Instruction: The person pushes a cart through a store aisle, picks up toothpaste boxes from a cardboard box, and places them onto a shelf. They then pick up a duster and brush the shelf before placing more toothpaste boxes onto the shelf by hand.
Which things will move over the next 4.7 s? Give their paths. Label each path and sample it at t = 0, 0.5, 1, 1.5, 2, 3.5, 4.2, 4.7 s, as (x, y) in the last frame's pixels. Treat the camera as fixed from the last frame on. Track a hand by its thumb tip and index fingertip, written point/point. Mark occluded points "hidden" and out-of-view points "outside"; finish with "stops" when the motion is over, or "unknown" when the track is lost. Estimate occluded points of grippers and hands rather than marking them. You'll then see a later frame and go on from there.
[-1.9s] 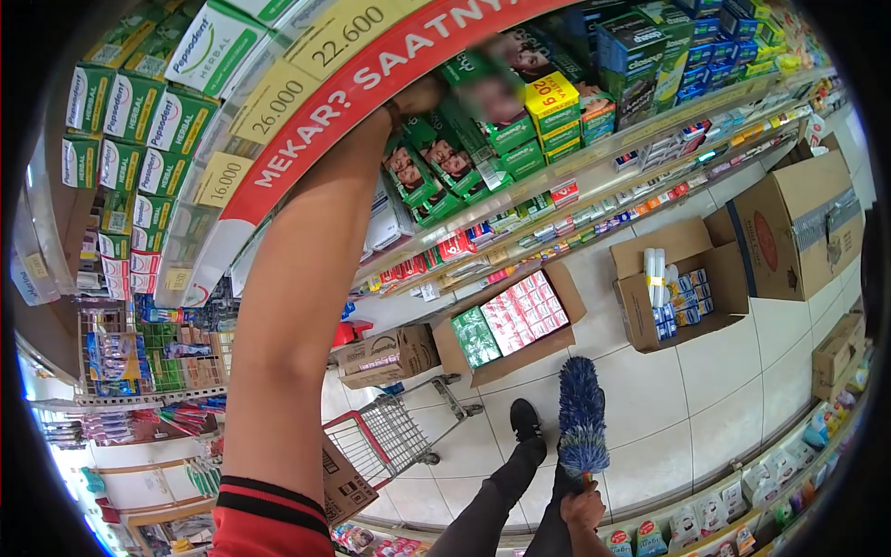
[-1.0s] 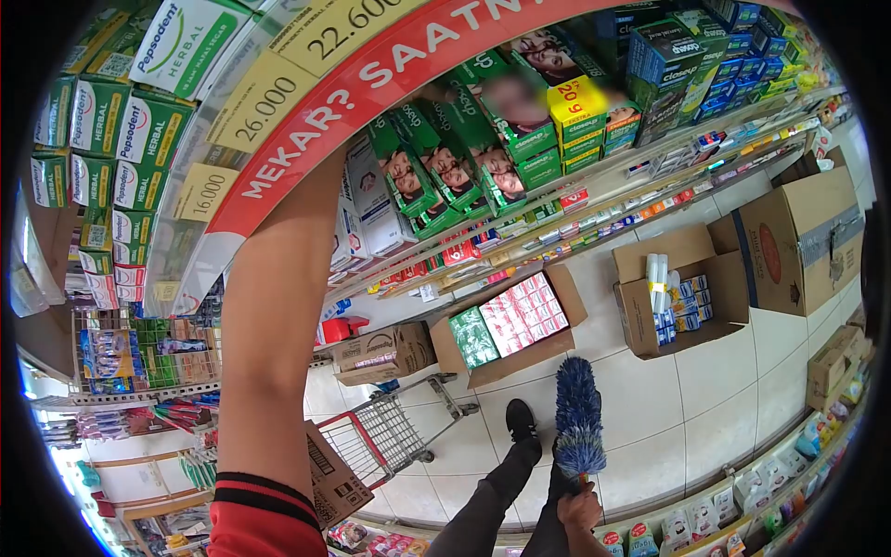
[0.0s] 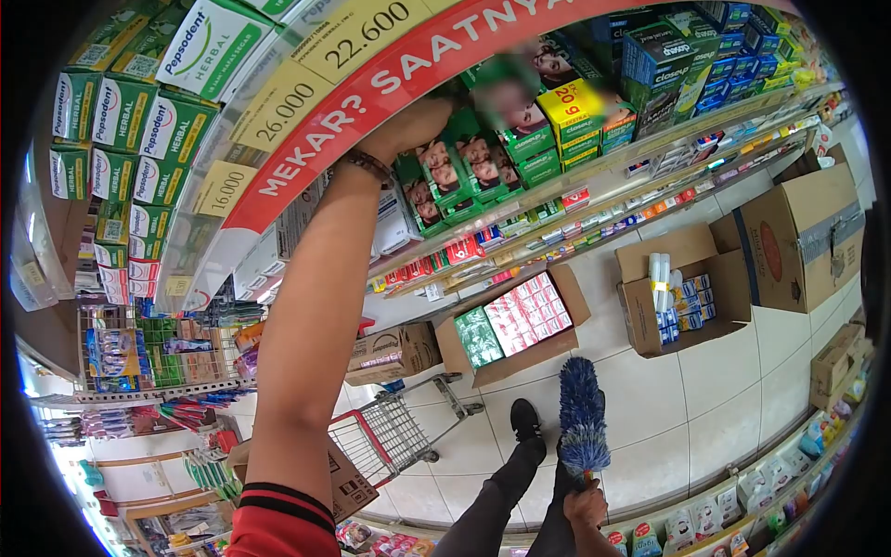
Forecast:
green Closeup toothpaste box: (439, 164) (453, 145) (482, 142) stops
green Closeup toothpaste box: (419, 199) (419, 199) (419, 193) (427, 159) (450, 160) stops
left hand: (464, 103)/(445, 88) (432, 62)/(428, 56) (401, 122)/(401, 108) (352, 99)/(345, 79) (493, 216)/(428, 119) (407, 87)/(398, 70) (427, 107)/(422, 114) (414, 134)/(397, 131)

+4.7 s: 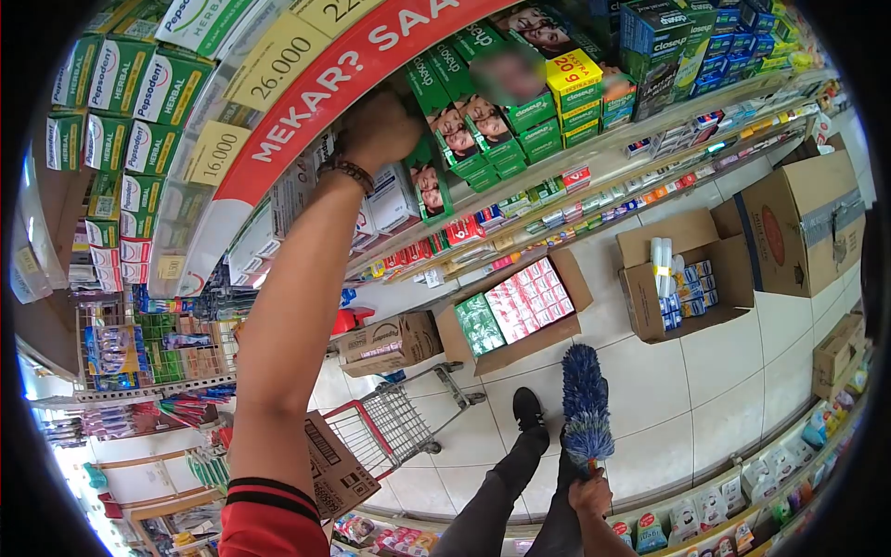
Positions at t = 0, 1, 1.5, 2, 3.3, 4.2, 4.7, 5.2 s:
green Closeup toothpaste box: (426, 184) (451, 129) stops
left hand: (411, 113)/(394, 112) (478, 251)/(470, 203) (486, 257)/(465, 211) (458, 221)/(453, 220) (496, 220)/(490, 199) (514, 217)/(509, 195) (544, 213)/(544, 178) (453, 229)/(431, 196)

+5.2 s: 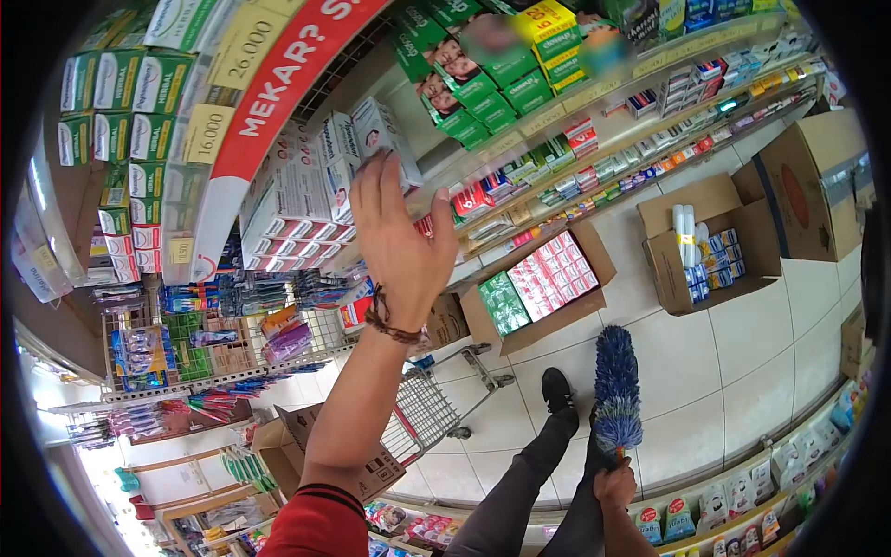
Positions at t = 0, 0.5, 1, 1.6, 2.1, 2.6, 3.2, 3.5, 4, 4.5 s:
white Pepsodent toothpaste box: (381, 136) (377, 133) (408, 116) (416, 119) (416, 119) (416, 119) hidden hidden hidden hidden
white Pepsodent toothpaste box: (341, 160) (341, 160) (341, 160) (339, 157) (365, 151) (366, 184) (377, 116) (375, 115) (366, 127) (366, 127)
left hand: (446, 190)/(420, 158) (445, 169)/(418, 144) (443, 153)/(390, 124) (360, 222)/(346, 177) (368, 186)/(344, 162) (323, 218)/(339, 205) (432, 158)/(402, 136) (436, 159)/(410, 135) (405, 194)/(362, 177) (387, 165)/(351, 149)

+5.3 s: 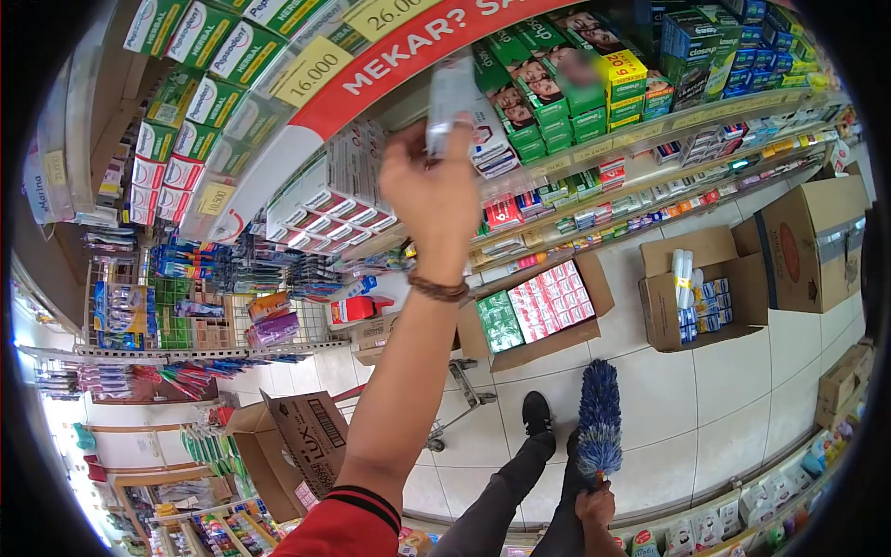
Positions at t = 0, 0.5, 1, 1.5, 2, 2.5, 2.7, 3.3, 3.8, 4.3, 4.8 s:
white and blue Pepsodent Gum Expert box: (451, 104) (438, 119) (444, 138) (467, 106) (458, 104) stops
white and green Pepsodent Gum Expert box: hidden (345, 162) (345, 162) (345, 162) (345, 162) (336, 166) (331, 166) (390, 181) (394, 182) (431, 149) (445, 145)
left hand: (463, 121)/(434, 120) (433, 141)/(433, 139) (357, 98)/(362, 84) (448, 48)/(441, 42) (360, 200)/(326, 176) (354, 196)/(319, 175) (346, 186)/(311, 172) (315, 201)/(317, 206) (359, 189)/(329, 167) (383, 112)/(382, 102) (420, 182)/(408, 154)

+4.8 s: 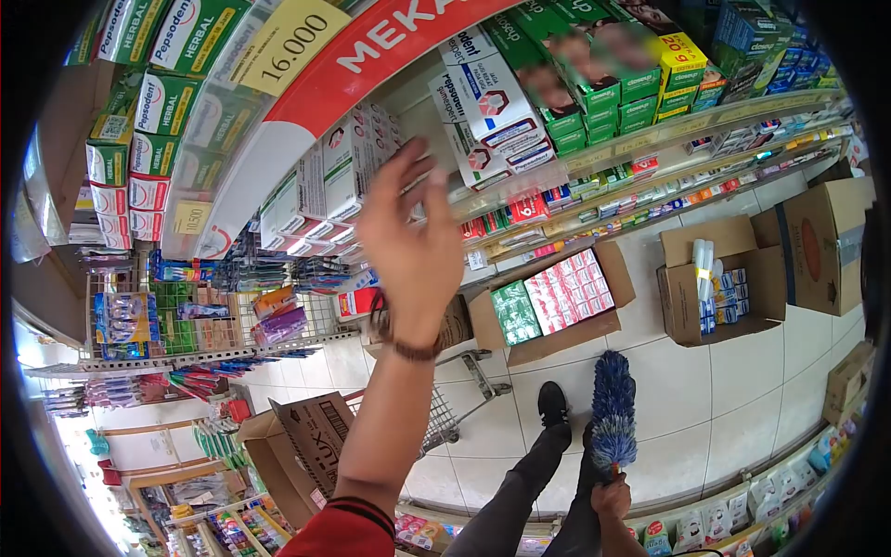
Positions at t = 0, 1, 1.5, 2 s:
blue feather duster: (613, 412) (598, 415) stops
white and green Pepsodent Gum Expert box: (466, 135) (466, 135) (456, 121) (430, 132)
left hand: (439, 180)/(422, 146) (471, 281)/(425, 223) (480, 175)/(467, 141) (449, 166)/(402, 146)

